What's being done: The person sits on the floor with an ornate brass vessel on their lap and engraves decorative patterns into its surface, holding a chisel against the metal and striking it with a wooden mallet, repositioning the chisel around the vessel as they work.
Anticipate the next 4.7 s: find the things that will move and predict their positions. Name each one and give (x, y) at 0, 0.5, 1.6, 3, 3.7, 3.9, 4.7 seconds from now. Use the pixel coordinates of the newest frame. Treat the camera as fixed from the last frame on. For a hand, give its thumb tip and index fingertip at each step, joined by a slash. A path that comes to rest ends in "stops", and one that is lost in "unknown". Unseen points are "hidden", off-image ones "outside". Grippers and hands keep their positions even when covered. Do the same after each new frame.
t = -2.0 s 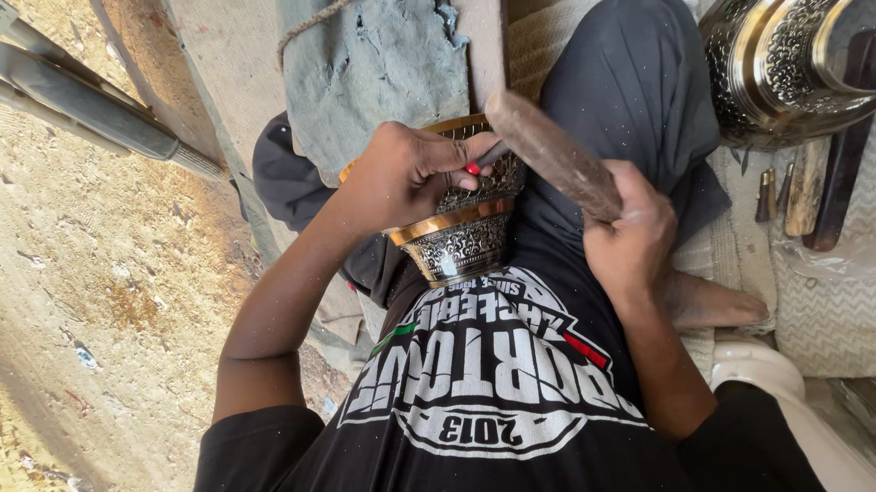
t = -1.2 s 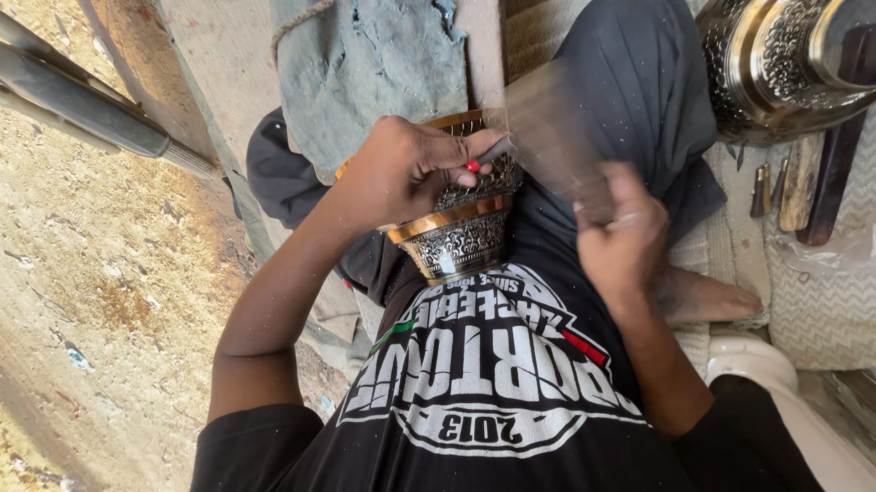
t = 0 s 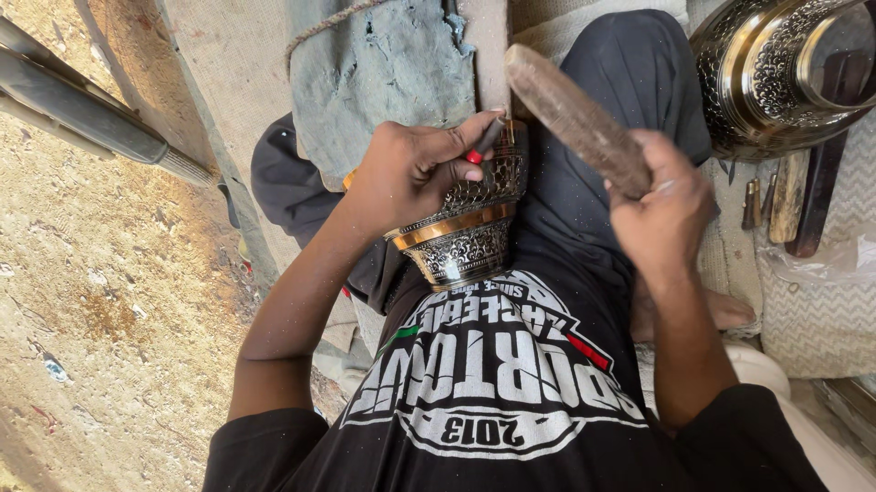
small chisel with red band: (483, 145) (488, 139) (503, 142) (519, 143) (527, 143) (527, 141) (525, 130)
wooden stick mallet: (579, 120) (548, 97) (657, 94) (611, 118) (690, 107) (695, 111) (598, 118)
left hand: (470, 171)/(496, 113) (461, 161)/(502, 105) (466, 158)/(522, 110) (480, 160)/(534, 124) (489, 161)/(524, 151) (494, 161)/(525, 147) (488, 153)/(546, 109)
right hand: (612, 172)/(625, 137) (607, 132)/(609, 102) (603, 173)/(628, 138) (616, 180)/(640, 148) (607, 192)/(634, 160) (607, 194)/(639, 160) (623, 193)/(640, 159)

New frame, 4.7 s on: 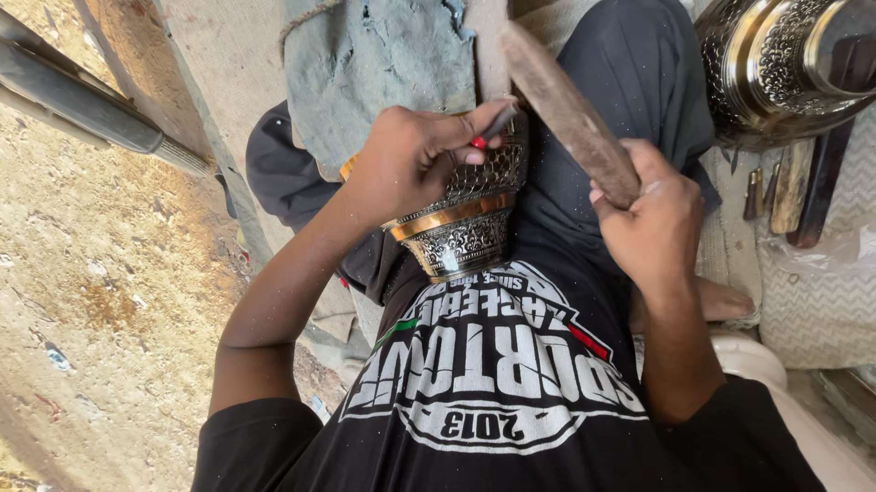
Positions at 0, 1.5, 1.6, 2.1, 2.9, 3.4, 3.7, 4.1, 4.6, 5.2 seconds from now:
small chisel with red band: (490, 131) (489, 192) (492, 183) (496, 185) (499, 179) (503, 174) (522, 180) (516, 187) (509, 178) (498, 178)
wooden stick mallet: (571, 116) (565, 181) (621, 139) (704, 148) (715, 144) (581, 172) (600, 162) (698, 182) (699, 161) (577, 175)
left hand: (456, 154)/(507, 109) (460, 205)/(506, 183) (463, 191)/(507, 163) (480, 200)/(512, 166) (476, 193)/(516, 158) (469, 185)/(499, 185) (493, 198)/(545, 165) (484, 207)/(504, 197) (487, 196)/(534, 154) (463, 187)/(521, 156)
right hand: (598, 192)/(613, 157) (609, 213)/(605, 188) (615, 198)/(643, 174) (608, 203)/(638, 175) (614, 210)/(650, 179) (627, 225)/(630, 190) (631, 219)/(645, 185) (613, 215)/(633, 205) (638, 201)/(675, 181) (603, 213)/(621, 193)

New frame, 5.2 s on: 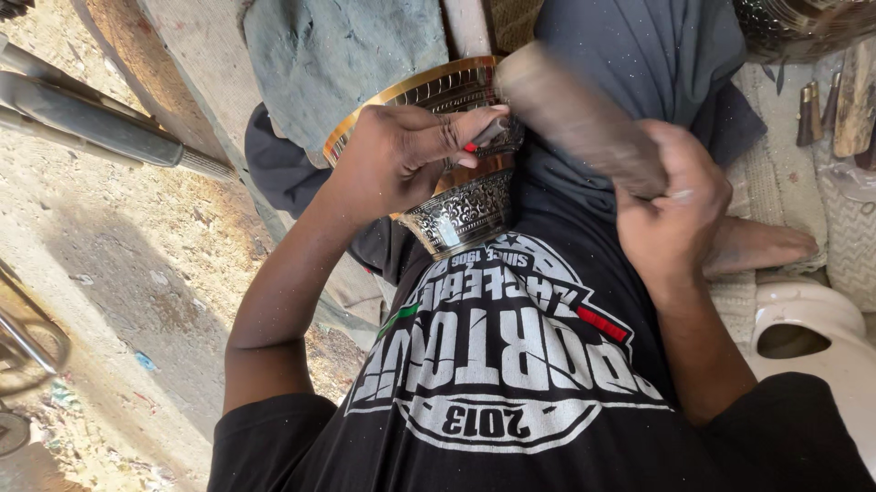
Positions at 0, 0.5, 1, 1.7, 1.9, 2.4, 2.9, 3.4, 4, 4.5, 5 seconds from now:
ornate brass vessel with gold bands: (438, 156) (438, 156) (438, 156) (438, 156) (438, 156) (421, 162) (413, 192) (437, 178) (462, 167) stops
small chisel with red band: (482, 138) (476, 139) (473, 138) (475, 142) (469, 154) (274, 152) (287, 154) (298, 132) (350, 134) (497, 152) (493, 162)
wooden stick mallet: (584, 123) (682, 102) (564, 131) (590, 120) (553, 148) (550, 50) (515, 100) (519, 95) (582, 73) (679, 24) (622, 114)
left hand: (447, 153)/(501, 108) (444, 155)/(492, 107) (435, 154)/(491, 111) (462, 168)/(489, 114) (458, 178)/(486, 131) (291, 139)/(237, 107) (293, 136)/(236, 108) (313, 118)/(271, 84) (379, 132)/(335, 90) (477, 167)/(499, 135) (471, 169)/(496, 158)
right hand: (620, 166)/(638, 139) (596, 170)/(630, 137) (600, 176)/(613, 139) (619, 169)/(632, 139) (625, 185)/(621, 150) (511, 104)/(531, 81) (461, 111)/(478, 116) (482, 115)/(491, 129) (541, 114)/(541, 103) (631, 141)/(670, 87) (671, 159)/(664, 128)

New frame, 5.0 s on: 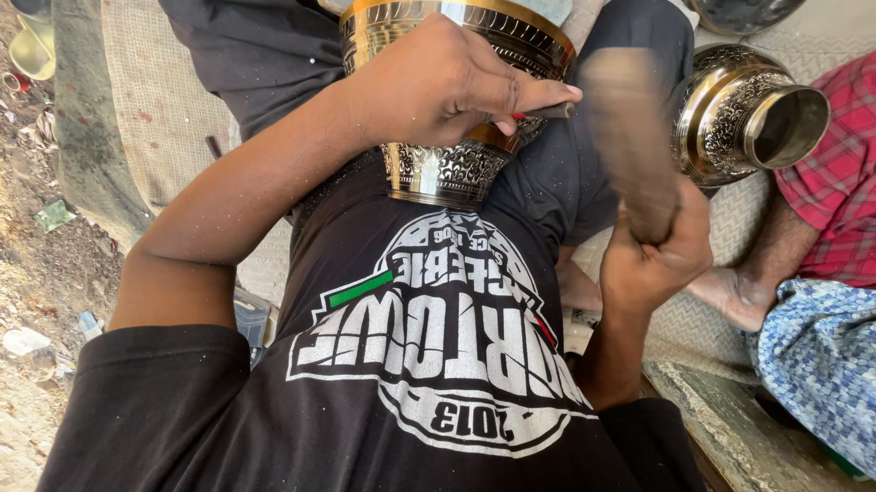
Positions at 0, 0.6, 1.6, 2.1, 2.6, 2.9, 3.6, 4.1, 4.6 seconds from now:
small chisel with red band: (539, 112) (532, 99) (528, 103) (543, 98) (536, 104) (540, 99) (543, 91) (542, 89) (511, 73)
wooden stick mallet: (634, 144) (624, 126) (628, 154) (656, 136) (635, 157) (761, 207) (752, 176) (660, 89) (705, 47)
left hand: (497, 106)/(559, 107) (482, 101)/(565, 85) (490, 124)/(520, 96) (505, 123)/(560, 88) (499, 126)/(564, 95) (502, 120)/(567, 87) (501, 109)/(570, 77) (505, 113)/(575, 72) (476, 99)/(538, 48)
right hand: (639, 202)/(671, 173) (603, 204)/(631, 174) (595, 209)/(633, 181) (587, 212)/(620, 183) (600, 194)/(638, 169) (602, 186)/(643, 167) (600, 164)/(655, 142) (584, 167)/(632, 132) (624, 154)/(679, 122)

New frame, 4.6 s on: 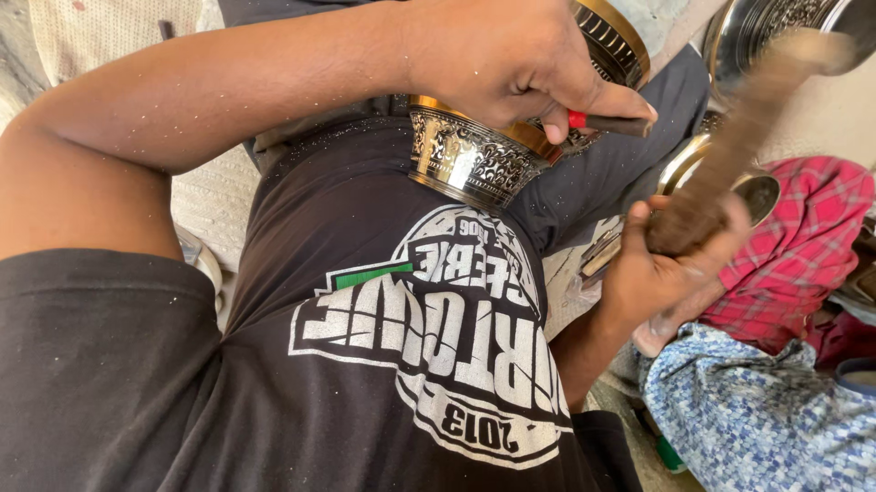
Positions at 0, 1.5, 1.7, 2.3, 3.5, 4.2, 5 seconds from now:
small chisel with red band: (602, 123) (592, 100) (588, 99) (568, 103) hidden (618, 114) (611, 134)
wooden stick mallet: (732, 144) (785, 187) (780, 180) (689, 140) (735, 163) (778, 157) (764, 200)
left hand: (555, 130)/(641, 115) (543, 87)/(624, 74) (540, 96)/(622, 78) (534, 118)/(602, 96) unknown
right hand: (633, 205)/(691, 197) (675, 185)/(761, 167) (665, 184)/(767, 164) (640, 202)/(719, 188) (635, 186)/(655, 171) (599, 205)/(669, 186) (659, 211)/(716, 202)

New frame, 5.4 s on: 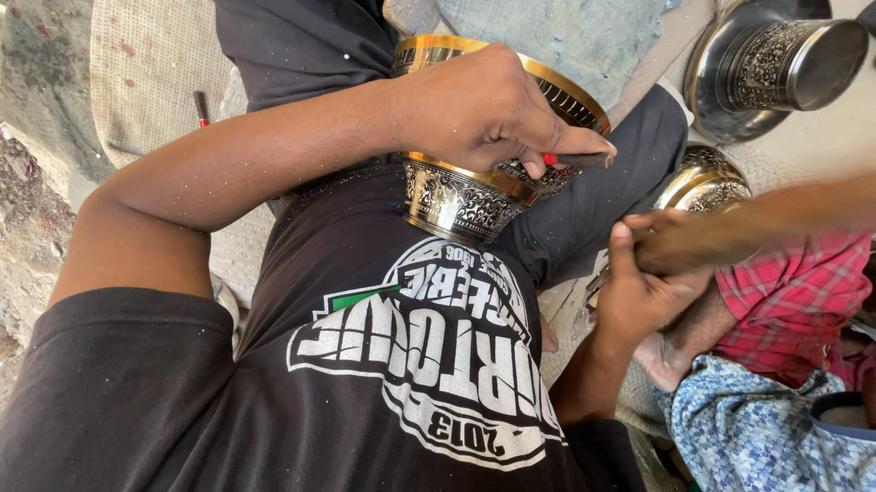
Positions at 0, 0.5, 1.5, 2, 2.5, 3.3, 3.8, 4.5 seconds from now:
small chisel with red band: (572, 160) (570, 164) (555, 168) (571, 148) (576, 148) (567, 115) (563, 108) (577, 112)
wooden stick mallet: (753, 225) (645, 179) (630, 196) (731, 153) (755, 191) (751, 101) (682, 84) (714, 55)
left hand: (529, 151)/(613, 145) (527, 159)/(609, 156) (517, 165)/(592, 160) (528, 157)/(605, 131) (523, 148)/(610, 127) (536, 135)/(595, 79) (530, 126)/(588, 82) (543, 130)/(596, 80)
right hand: (627, 226)/(678, 212) (625, 232)/(659, 212) (611, 246)/(656, 238) (648, 219)/(700, 196) (648, 230)/(694, 206) (716, 184)/(767, 152) (750, 174)/(767, 133) (786, 133)/(782, 94)

